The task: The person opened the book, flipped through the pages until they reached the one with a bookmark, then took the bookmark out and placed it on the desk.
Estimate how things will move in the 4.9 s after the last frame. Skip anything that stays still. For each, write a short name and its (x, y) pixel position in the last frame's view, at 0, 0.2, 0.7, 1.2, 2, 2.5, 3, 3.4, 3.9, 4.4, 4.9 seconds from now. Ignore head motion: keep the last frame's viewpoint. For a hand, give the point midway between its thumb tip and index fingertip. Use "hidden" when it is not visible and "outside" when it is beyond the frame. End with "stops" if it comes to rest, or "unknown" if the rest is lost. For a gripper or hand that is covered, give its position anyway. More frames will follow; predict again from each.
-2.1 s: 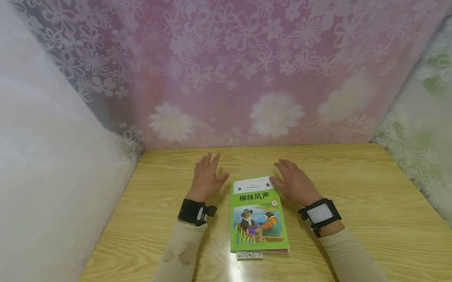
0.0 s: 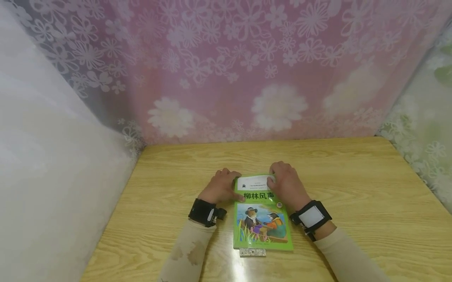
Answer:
green children's book: (262, 212) (262, 212) (261, 212) (260, 210) (261, 204) (243, 210) (247, 199) (248, 200) (247, 199) (242, 198) (242, 197)
left hand: (246, 186) (248, 185) (249, 186) (247, 187) (268, 215) (232, 219) (244, 206) (246, 206) (247, 210) (287, 205) (285, 196)
right hand: (273, 178) (269, 177) (265, 182) (261, 211) (247, 234) (264, 221) (271, 209) (271, 209) (273, 201) (282, 187) (283, 186)

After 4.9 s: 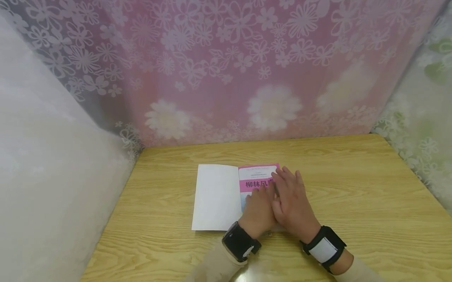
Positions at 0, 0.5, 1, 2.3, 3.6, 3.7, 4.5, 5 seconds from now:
left hand: (280, 194) (242, 176) (236, 205) (287, 203) (232, 202) (231, 203) (222, 198) (229, 191)
right hand: (278, 184) (273, 197) (273, 204) (279, 181) (274, 201) (274, 201) (276, 198) (277, 192)

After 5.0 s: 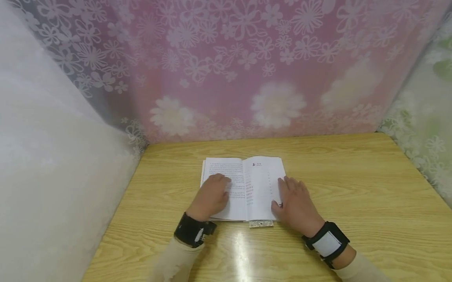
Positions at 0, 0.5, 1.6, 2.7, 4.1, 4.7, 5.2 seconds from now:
green children's book: (245, 189) (243, 189) (244, 189) (244, 189) (243, 187) (256, 188) (246, 188)
left hand: (232, 188) (282, 194) (233, 167) (224, 194) (286, 197) (252, 166) (235, 166)
right hand: (280, 190) (274, 183) (270, 202) (271, 203) (277, 180) (274, 189) (275, 204)

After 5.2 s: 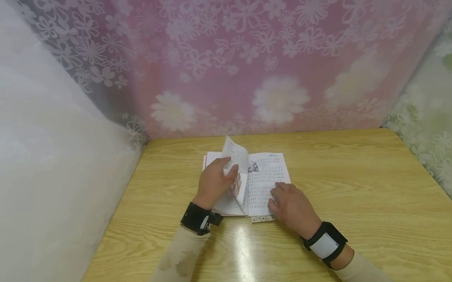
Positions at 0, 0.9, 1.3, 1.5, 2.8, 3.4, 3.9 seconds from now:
green children's book: (247, 185) (246, 185) (246, 185) (246, 185) (245, 184) (235, 180) (248, 185)
left hand: (236, 163) (222, 190) (225, 188) (241, 188) (284, 189) (268, 168) (252, 165)
right hand: (277, 200) (274, 198) (274, 199) (274, 199) (279, 182) (279, 182) (277, 193)

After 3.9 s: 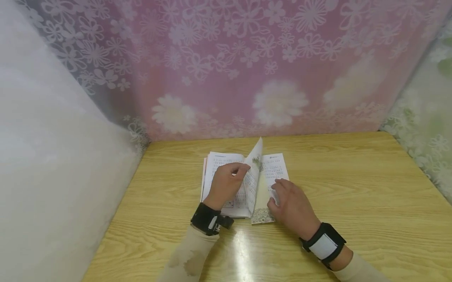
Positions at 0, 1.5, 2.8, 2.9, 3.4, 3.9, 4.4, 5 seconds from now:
cream bookmark with patterned ends: (262, 196) (262, 196) (258, 190) (261, 197) (306, 227) (320, 179) (316, 189) (318, 191)
left hand: (252, 167) (237, 184) (248, 183) (247, 182) (247, 184) (247, 185) (247, 185) (237, 182)
right hand: (277, 195) (275, 202) (260, 221) (264, 228) (323, 244) (320, 197) (316, 217) (277, 209)

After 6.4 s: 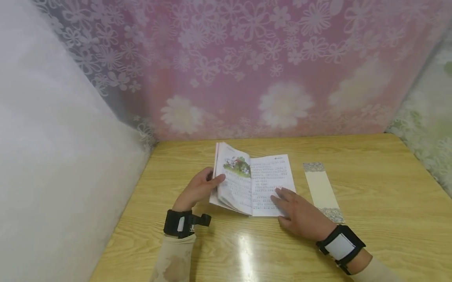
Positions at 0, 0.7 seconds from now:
green children's book: (251, 186) (270, 186)
left hand: (228, 175) (271, 198)
right hand: (277, 206) (284, 196)

